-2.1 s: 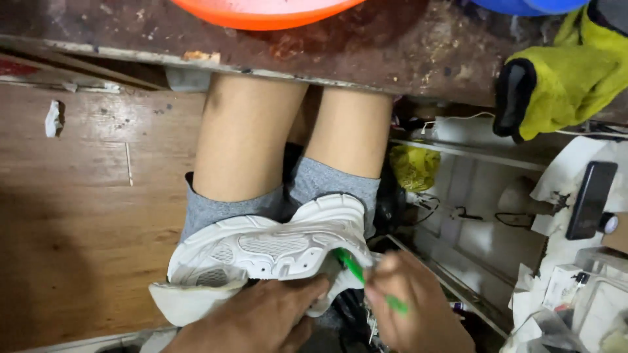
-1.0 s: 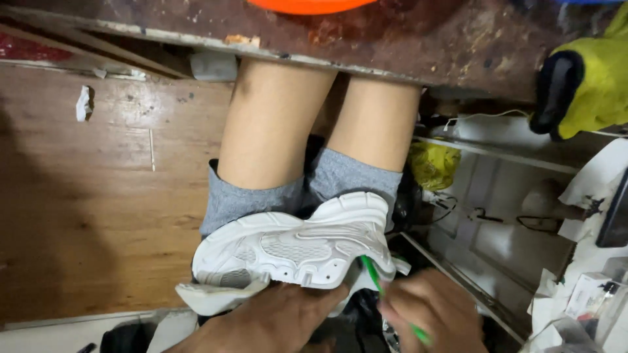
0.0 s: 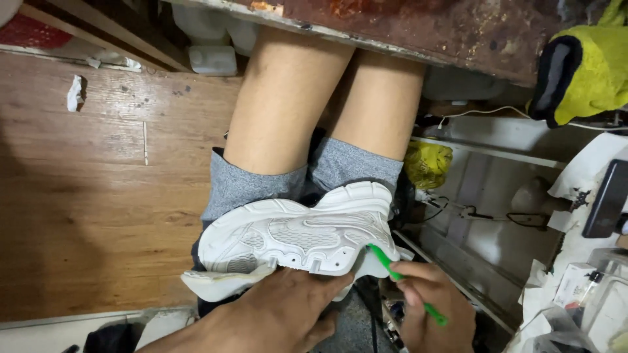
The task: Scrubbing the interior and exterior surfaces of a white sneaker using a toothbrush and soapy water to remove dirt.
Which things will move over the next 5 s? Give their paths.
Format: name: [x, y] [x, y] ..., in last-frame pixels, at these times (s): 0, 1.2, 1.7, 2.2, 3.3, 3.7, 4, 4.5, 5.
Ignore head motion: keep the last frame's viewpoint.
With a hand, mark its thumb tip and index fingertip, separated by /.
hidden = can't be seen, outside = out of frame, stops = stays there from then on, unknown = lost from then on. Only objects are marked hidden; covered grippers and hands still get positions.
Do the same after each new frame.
white sneaker: [299, 240] [303, 237] [304, 238] [301, 235] [305, 234] [300, 227] stops
green toothbrush: [402, 281] [388, 298] [392, 307] [394, 304] [407, 293] [395, 296] [395, 295] [385, 307] [384, 311]
left hand: [324, 324]/[359, 259] [323, 331]/[346, 276] [325, 338]/[343, 283] [315, 321]/[346, 275] [334, 285]/[345, 280] [334, 280]/[340, 277] [334, 279]/[335, 279] [335, 283]/[328, 288] [334, 282]/[340, 277]
right hand: [402, 289]/[398, 289] [397, 316]/[397, 319] [397, 330]/[402, 321] [421, 338]/[421, 328] [402, 291]/[408, 296] [403, 306]/[405, 296] [397, 335]/[397, 298] [387, 327]/[386, 326] [383, 323]/[386, 321]

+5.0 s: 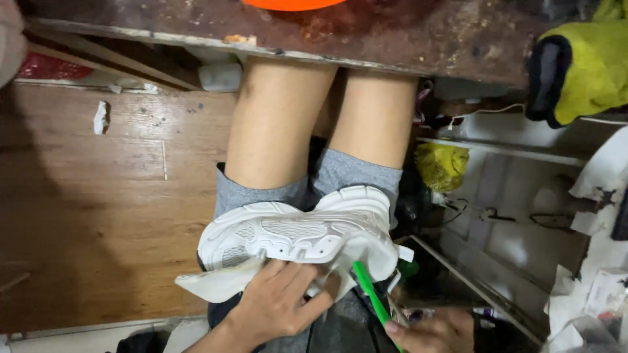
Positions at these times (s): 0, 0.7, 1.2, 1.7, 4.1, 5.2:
white sneaker: [296, 238] [295, 245] [296, 246] [296, 246] [296, 251] [297, 242]
green toothbrush: [383, 314] [372, 304] [362, 302] [369, 306] [545, 225] [381, 298]
left hand: [328, 288]/[333, 283] [325, 287]/[326, 282] [322, 290]/[321, 287] [323, 290]/[324, 285] [328, 309]/[329, 289] [324, 289]/[332, 283]
right hand: [382, 327]/[384, 323] [389, 338]/[384, 325] [366, 329]/[367, 313] [383, 334]/[379, 318] outside [393, 316]/[390, 303]

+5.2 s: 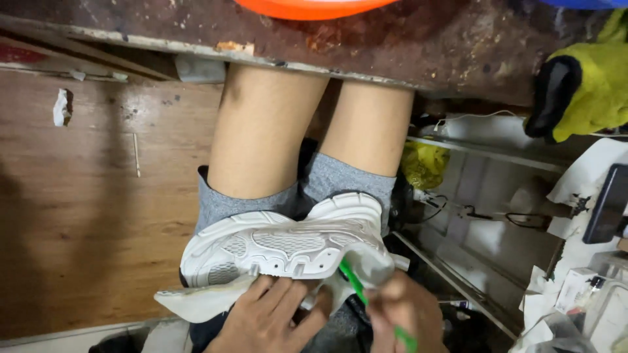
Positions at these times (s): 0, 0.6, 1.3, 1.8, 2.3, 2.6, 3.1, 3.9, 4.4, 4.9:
white sneaker: [285, 251] [290, 245] [283, 255] [282, 256] [287, 247] [289, 246] [293, 251] [295, 251] [294, 250] [301, 247]
green toothbrush: [371, 303] [404, 328] [395, 311] [422, 309] [446, 319] [479, 308] [460, 328] [467, 294] [443, 273] [454, 306]
left hand: [313, 300]/[322, 294] [319, 292]/[326, 286] [316, 307]/[323, 295] [314, 303]/[316, 288] [311, 292]/[313, 269] [316, 295]/[318, 271] [315, 300]/[319, 280] [325, 304]/[337, 281] [322, 302]/[332, 291] [315, 300]/[322, 294]
right hand: [383, 321]/[380, 308] [406, 336]/[407, 328] [419, 344]/[419, 335] [476, 350]/[466, 329] [501, 341]/[472, 325] [513, 322]/[514, 304] [495, 343]/[474, 335] [486, 290]/[489, 283] [459, 266]/[465, 260] [498, 312]/[484, 313]

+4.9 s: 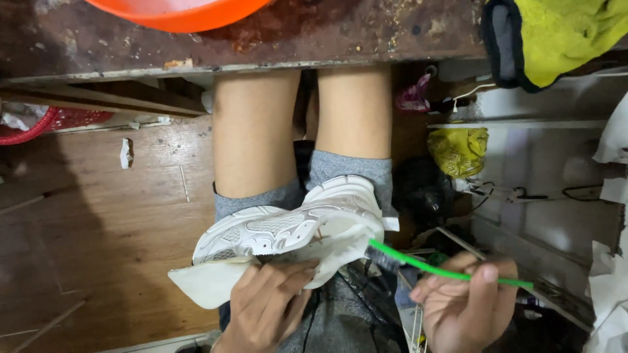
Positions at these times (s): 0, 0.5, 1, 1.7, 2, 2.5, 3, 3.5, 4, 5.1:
green toothbrush: [446, 274] [402, 265] [405, 260] [414, 266] [444, 277] [431, 286] [407, 265] [405, 242] [408, 241] outside
left hand: [310, 281]/[310, 273] [316, 282]/[307, 280] [317, 280]/[301, 282] [307, 283]/[305, 270] [308, 266]/[308, 279] [303, 262]/[303, 276] [300, 264]/[299, 277] [301, 268]/[301, 277] [300, 265]/[298, 279] [307, 278]/[295, 282]
right hand: [493, 273]/[478, 276] [431, 260]/[420, 267] [434, 253]/[422, 258] [443, 259]/[440, 250] [482, 280]/[468, 273] [447, 299]/[454, 279] [427, 267]/[433, 256] [422, 232]/[418, 235] [419, 234]/[416, 236] outside

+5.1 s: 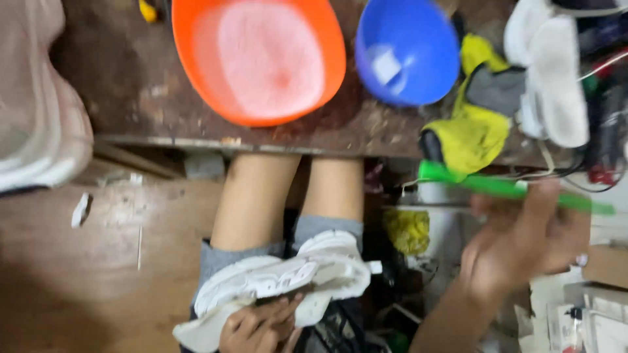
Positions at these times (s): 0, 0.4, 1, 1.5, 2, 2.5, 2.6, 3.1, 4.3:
white sneaker: [283, 280] [305, 273] [290, 269] [296, 267] [292, 272] [291, 272] [292, 271] stops
green toothbrush: [515, 190] [487, 5] [531, 78] [399, 281] [373, 288] [387, 285] [383, 284] [369, 295] [413, 301]
left hand: [300, 315]/[290, 317] [316, 88]/[312, 65] [253, 68]/[269, 45] [302, 294]/[299, 308] [304, 303]/[301, 312] [307, 308]/[292, 332] [308, 307]/[293, 333] [308, 308]/[293, 326] [308, 310]/[296, 323]
right hand: [545, 178]/[542, 187] outside [572, 71]/[548, 81] [425, 263]/[415, 270] [390, 270]/[387, 275] [402, 270]/[397, 276] [397, 268]/[390, 275] [387, 278]/[382, 285] [439, 288]/[424, 297]

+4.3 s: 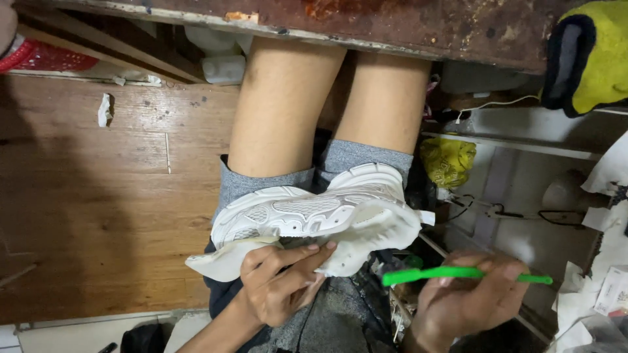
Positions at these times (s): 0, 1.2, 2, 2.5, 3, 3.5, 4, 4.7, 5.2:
green toothbrush: [465, 273] [411, 281] [438, 252] [441, 257] [421, 255] [408, 254] [435, 283] [405, 276] [385, 292]
left hand: [324, 262]/[308, 277] [324, 270]/[299, 291] [318, 282]/[303, 298] [324, 272]/[303, 300] [326, 276]/[326, 276] [330, 270]/[327, 274] [326, 276]/[327, 275] [328, 272]/[331, 271] [327, 278]/[330, 271]
right hand: [510, 264]/[482, 270] [462, 281]/[440, 275] [467, 237]/[449, 250] [461, 240]/[443, 258] [456, 242]/[434, 251] [448, 230]/[432, 234] [467, 281]/[462, 271] [411, 280]/[404, 278] [400, 304]/[404, 303]

